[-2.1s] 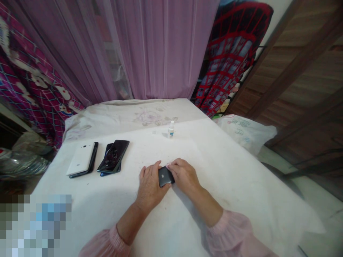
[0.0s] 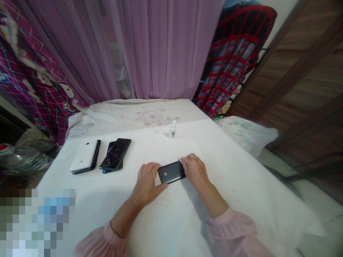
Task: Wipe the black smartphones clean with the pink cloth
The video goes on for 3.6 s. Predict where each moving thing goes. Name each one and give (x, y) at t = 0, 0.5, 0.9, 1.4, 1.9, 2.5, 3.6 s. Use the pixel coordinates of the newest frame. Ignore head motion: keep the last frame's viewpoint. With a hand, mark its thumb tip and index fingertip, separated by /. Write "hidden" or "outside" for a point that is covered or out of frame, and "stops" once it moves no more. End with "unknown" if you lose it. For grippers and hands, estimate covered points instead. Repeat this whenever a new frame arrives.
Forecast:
pink cloth: (181, 161) (181, 170) (175, 167) (181, 164) (183, 165) (181, 162) (163, 180)
right hand: (181, 160)/(178, 164) (182, 171)/(178, 174) (177, 168)/(174, 172) (183, 165)/(179, 168) (184, 166)/(181, 170) (182, 163)/(178, 165) (163, 181)/(161, 185)

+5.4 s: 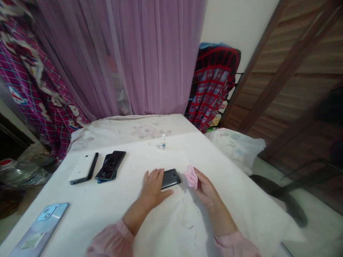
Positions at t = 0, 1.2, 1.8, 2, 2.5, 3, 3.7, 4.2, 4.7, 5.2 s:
dark gray-black smartphone with logo: (167, 178) (166, 189) stops
pink cloth: (191, 177) (180, 176) (170, 175) (173, 177) (172, 176) (169, 173) (169, 172) (166, 183) (161, 175) (163, 176)
left hand: (169, 191)/(165, 171) (164, 204)/(164, 178) (164, 199)/(161, 180) (164, 197)/(160, 179) (164, 196)/(161, 179) (164, 196)/(161, 179) (159, 200)/(155, 181) (156, 201)/(153, 182) (155, 201)/(153, 183) (154, 200)/(151, 184)
right hand: (193, 171)/(190, 169) (179, 169)/(177, 167) (172, 174)/(167, 173) (175, 179)/(170, 176) (174, 177)/(169, 174) (173, 174)/(167, 172) (173, 173)/(168, 170) (168, 186)/(163, 183) (164, 178)/(159, 177) (167, 177)/(162, 177)

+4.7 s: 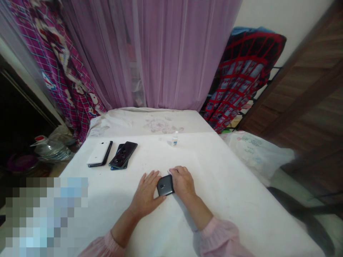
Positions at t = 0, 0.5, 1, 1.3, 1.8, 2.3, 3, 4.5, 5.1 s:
pink cloth: (170, 171) (173, 173) (164, 176) (164, 176) (188, 178) (186, 189) (177, 188) (170, 176) (176, 192)
left hand: (162, 196)/(162, 178) (161, 194)/(159, 179) (161, 194)/(159, 180) (161, 195)/(162, 177) (163, 195)/(162, 178) (163, 195)/(162, 178) (162, 196)/(164, 179) (160, 193)/(163, 178) (163, 176)/(164, 171)
right hand: (173, 175)/(168, 173) (176, 175)/(171, 174) (167, 179)/(163, 178) (165, 177)/(162, 178) (192, 179)/(186, 176) (187, 194)/(181, 190) (177, 192)/(172, 190) (172, 177)/(168, 176) (180, 194)/(174, 194)

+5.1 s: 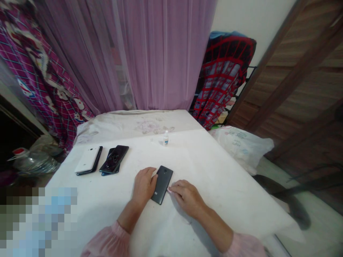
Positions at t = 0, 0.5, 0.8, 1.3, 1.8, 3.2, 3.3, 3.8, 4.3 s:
dark gray-black smartphone with logo: (161, 184) (161, 183) (162, 183) (163, 183) (165, 183) (166, 182) (164, 182) (179, 167) (188, 158)
pink cloth: (169, 190) (171, 170) (165, 166) (170, 170) (174, 173) (179, 171) (175, 174) (194, 181) hidden
left hand: (156, 175)/(157, 170) (161, 194)/(157, 176) (158, 195)/(157, 176) (159, 195)/(158, 175) (159, 196)/(159, 176) (159, 194)/(156, 178) (159, 192)/(156, 177) (178, 177)/(171, 163) (169, 171)/(169, 166)
right hand: (173, 191)/(168, 192) (172, 172)/(168, 172) (166, 166)/(163, 168) (173, 171)/(169, 171) (176, 174)/(172, 174) (180, 171)/(176, 171) (176, 176)/(172, 176) (195, 174)/(191, 172) (187, 167)/(195, 158)

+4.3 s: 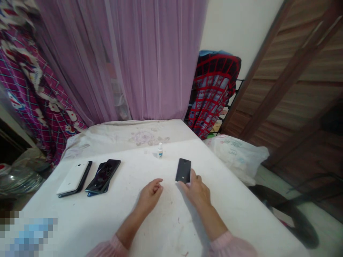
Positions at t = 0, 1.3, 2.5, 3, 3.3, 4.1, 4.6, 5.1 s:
dark gray-black smartphone with logo: (183, 171) (194, 149) stops
pink cloth: hidden (197, 177) hidden (189, 181) (187, 180) (142, 175) (139, 177) (145, 178)
glossy black smartphone: (104, 176) (104, 174) (151, 194) (159, 195) (161, 197) (158, 200) stops
small white spray bottle: (160, 151) (160, 151) (160, 151) (160, 151) (160, 151) (160, 151) (166, 150) (174, 160)
left hand: (163, 187)/(163, 182) (106, 182)/(97, 173) (150, 197)/(143, 189) (155, 207)/(156, 184) (156, 211)/(152, 187) (145, 174)/(143, 177) (137, 171)/(140, 170) (144, 175)/(142, 171)
right hand: (182, 181)/(191, 172) (196, 168)/(197, 165) unknown

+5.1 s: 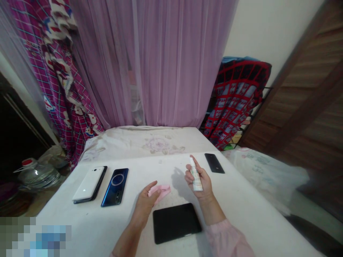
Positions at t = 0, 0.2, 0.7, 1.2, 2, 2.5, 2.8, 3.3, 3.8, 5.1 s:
pink cloth: (160, 192) (161, 196) (161, 194) (163, 215) (162, 202) (158, 180) (158, 180) (154, 181) (156, 182) (177, 201)
small white spray bottle: (196, 176) (198, 180) (196, 185) (170, 184) (182, 184) (180, 180) (179, 178) (188, 168) (181, 161) (182, 166)
left hand: (159, 189)/(156, 182) (160, 197)/(159, 195) (154, 194)/(155, 198) (170, 196)/(174, 196) (162, 188)/(164, 187) (152, 174)/(158, 175) (150, 174)/(157, 175) (142, 177)/(153, 178) (150, 181)/(152, 179) (175, 200)/(175, 199)
right hand: (196, 167)/(191, 157) (197, 171)/(191, 160) (194, 173)/(187, 162) (169, 178)/(172, 159) (181, 173)/(177, 161) unknown

